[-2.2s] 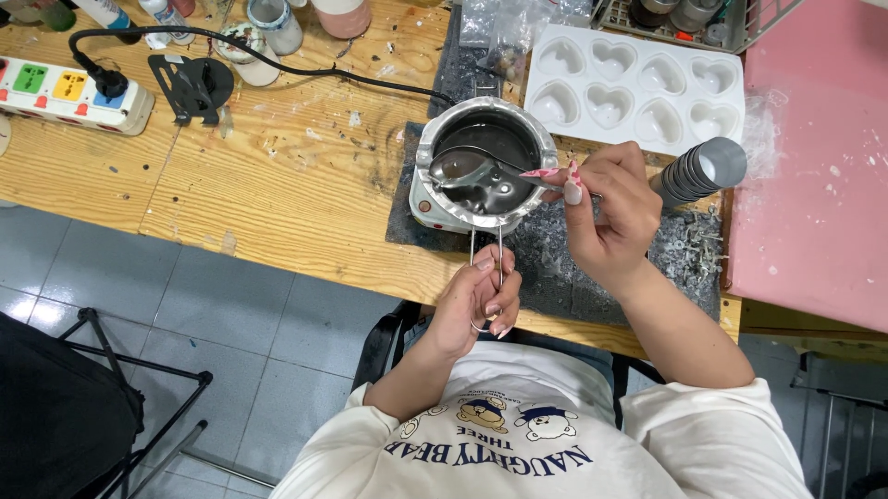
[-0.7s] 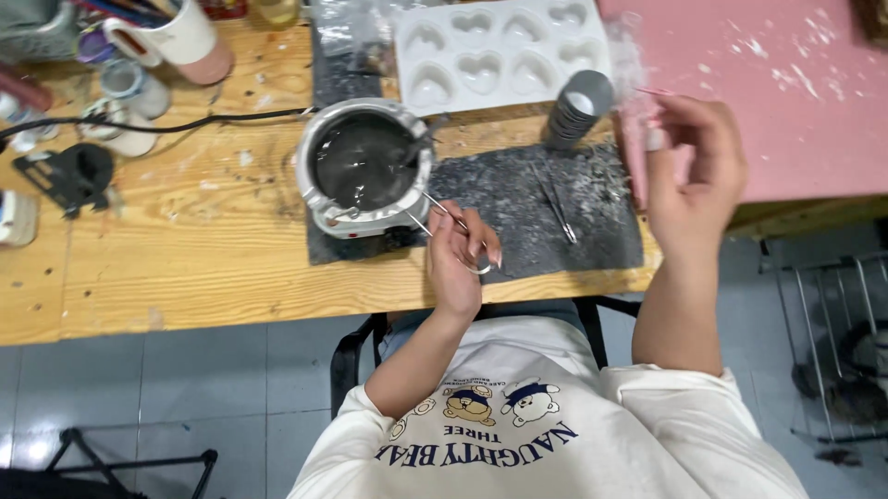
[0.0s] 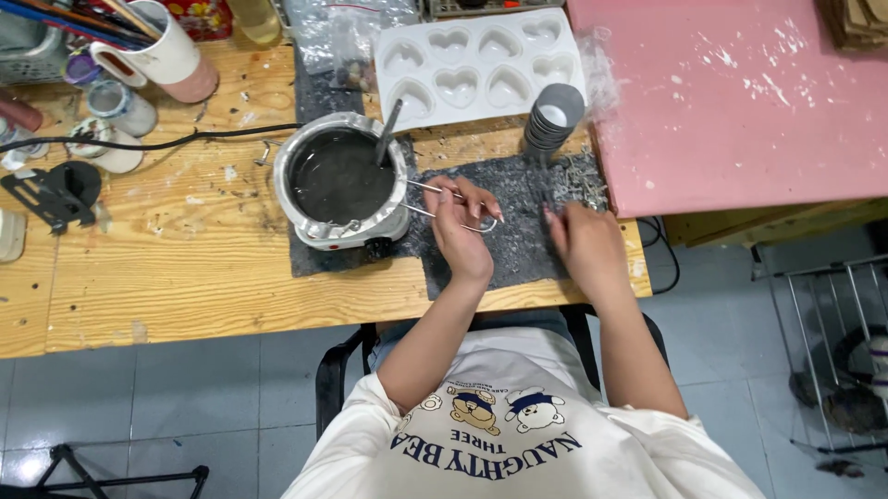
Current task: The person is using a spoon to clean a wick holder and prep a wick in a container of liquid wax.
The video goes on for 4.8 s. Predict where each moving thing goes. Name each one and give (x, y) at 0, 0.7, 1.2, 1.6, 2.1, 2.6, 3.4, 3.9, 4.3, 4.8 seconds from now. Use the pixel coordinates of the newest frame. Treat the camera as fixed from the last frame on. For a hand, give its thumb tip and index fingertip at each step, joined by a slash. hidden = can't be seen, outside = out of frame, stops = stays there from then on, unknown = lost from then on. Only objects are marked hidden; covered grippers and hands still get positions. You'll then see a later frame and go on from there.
metal spoon: (384, 139) (384, 139) (384, 139) (384, 139) (384, 139) (384, 139) (384, 139) (384, 139) (380, 164) (400, 162)
metal melting pot with wire handle: (340, 176) (344, 178) (348, 177) (343, 176) (346, 171) (349, 167) (353, 172) (345, 177) (355, 175) (359, 173)
metal tweezers: (547, 198) (463, 214) (370, 221) (436, 191) (623, 192) (631, 193) (548, 224) hidden hidden hidden
left hand: (443, 191)/(454, 189) (433, 228)/(448, 230) (417, 230)/(452, 221) (428, 231)/(447, 232) (421, 237)/(436, 241) (420, 236)/(435, 241) (411, 247)/(428, 254) (404, 256)/(419, 262) (405, 256)/(424, 264) (408, 257)/(428, 264)
right hand: (551, 219)/(566, 223) (460, 221)/(443, 196) (388, 236)/(386, 221) (453, 201)/(455, 190) (614, 197)/(625, 192) (624, 200)/(633, 182) (539, 230)/(544, 203) (472, 207)/(470, 148) (403, 158)/(393, 147) (411, 140)/(408, 145)

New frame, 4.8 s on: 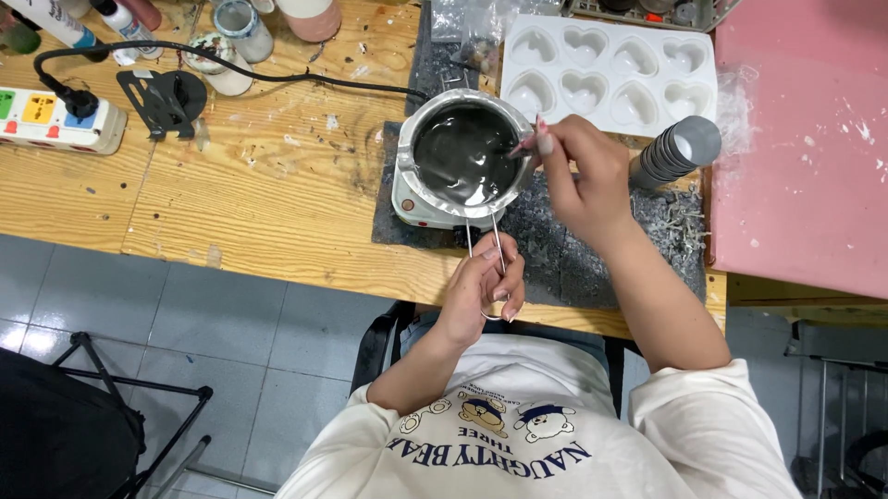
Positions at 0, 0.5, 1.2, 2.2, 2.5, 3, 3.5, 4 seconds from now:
metal spoon: (516, 152) (517, 132) (525, 146) (514, 146) (503, 146) stops
right hand: (542, 134)/(534, 139) (571, 93)/(552, 105) (544, 124)/(538, 137) (539, 124)/(531, 133) (560, 100)/(540, 121) (565, 117)/(549, 124) (572, 125)/(559, 124) (574, 122)/(558, 123)

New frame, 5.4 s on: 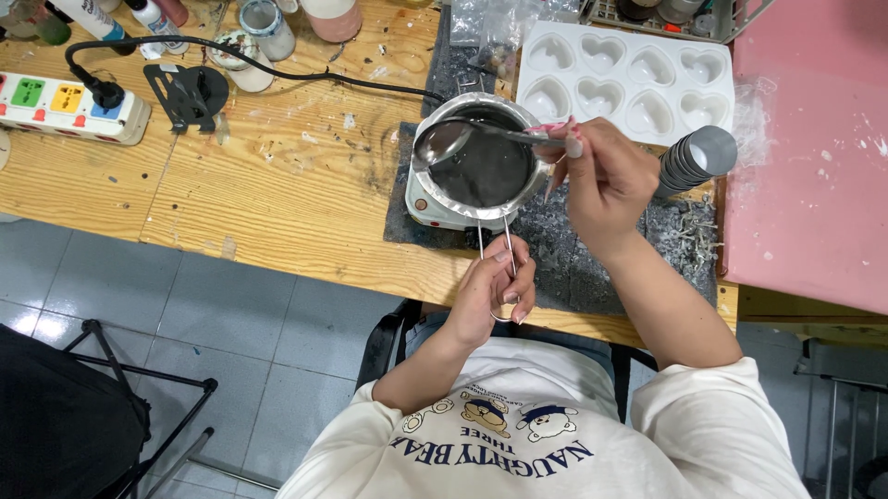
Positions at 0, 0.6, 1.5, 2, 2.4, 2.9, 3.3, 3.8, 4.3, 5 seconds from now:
metal spoon: (502, 133) (515, 155) (526, 144) (520, 156) (540, 140) (520, 155) (529, 162) (521, 166) (538, 130) (515, 172)
left hand: (504, 253)/(520, 263) (503, 254)/(519, 265) (459, 241)/(489, 263) (414, 240)/(430, 228) (399, 226)/(406, 216) stops
right hand: (574, 133)/(557, 130) (559, 127)/(544, 137) (551, 147)/(553, 142) (576, 116)/(554, 130) (582, 121)/(575, 123) (537, 154)/(522, 150) (556, 160)/(549, 151) (576, 125)/(552, 139) (591, 135)/(574, 137) (574, 152)/(554, 156)

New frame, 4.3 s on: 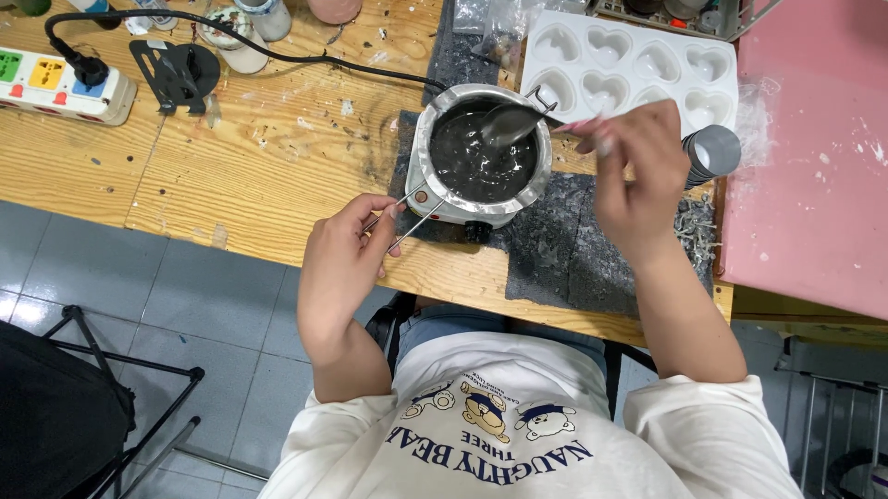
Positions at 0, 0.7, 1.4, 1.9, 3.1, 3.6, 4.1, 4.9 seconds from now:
metal spoon: (544, 119) (517, 163) (527, 161) (521, 162) (527, 164) stops
right hand: (599, 126)/(581, 128) (578, 144)/(557, 147) (550, 158)/(542, 153) (587, 140)/(565, 143) (595, 148)/(574, 147) (549, 163)/(540, 161) (587, 151)/(569, 151) (592, 156)/(575, 151)

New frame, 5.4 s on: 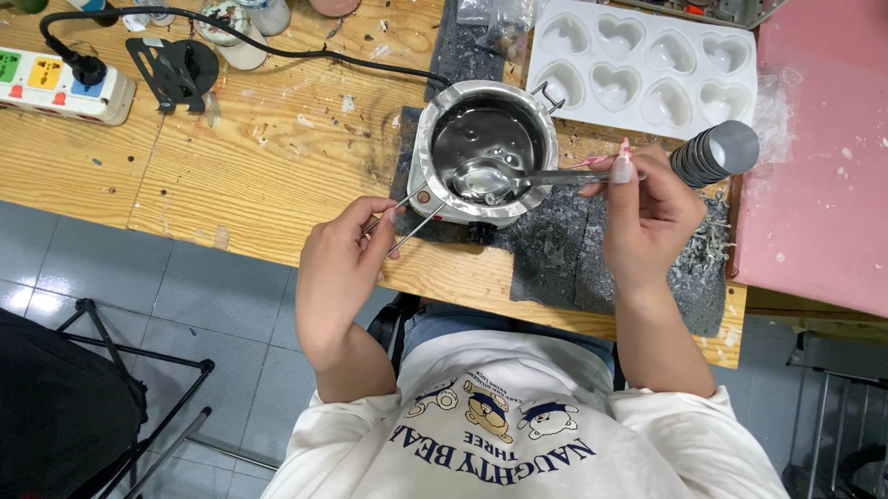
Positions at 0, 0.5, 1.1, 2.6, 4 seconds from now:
metal spoon: (547, 177) (546, 175) (539, 182) (524, 165) (528, 169)
right hand: (620, 162)/(604, 159) (628, 159)/(606, 160) (574, 161)/(563, 165) (590, 145)/(571, 143) (569, 154)/(557, 156)

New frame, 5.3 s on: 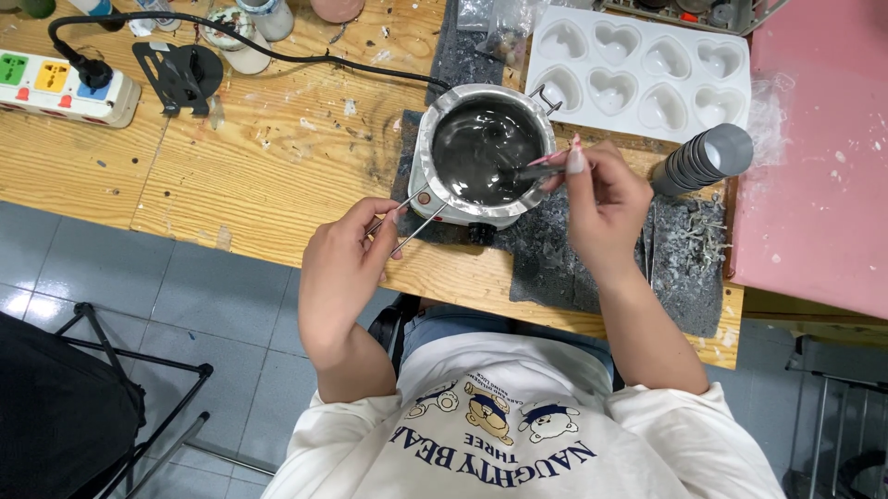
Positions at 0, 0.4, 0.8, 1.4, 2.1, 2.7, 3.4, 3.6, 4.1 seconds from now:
metal spoon: (529, 172) (530, 162) (519, 145) (530, 149) (516, 155) (519, 159) (496, 176) (498, 180) (497, 192)
left hand: (395, 217)/(399, 209) (393, 215)/(397, 207) (377, 192)/(367, 187) (369, 179)/(362, 175) (369, 184)/(362, 180) stops
right hand: (571, 157)/(554, 159) (602, 143)/(581, 144) (552, 168)/(538, 154) (568, 162)/(562, 150) (583, 127)/(560, 136) (585, 146)/(570, 141) (542, 207)/(540, 203) (540, 214)/(539, 211) (531, 228)/(528, 222)

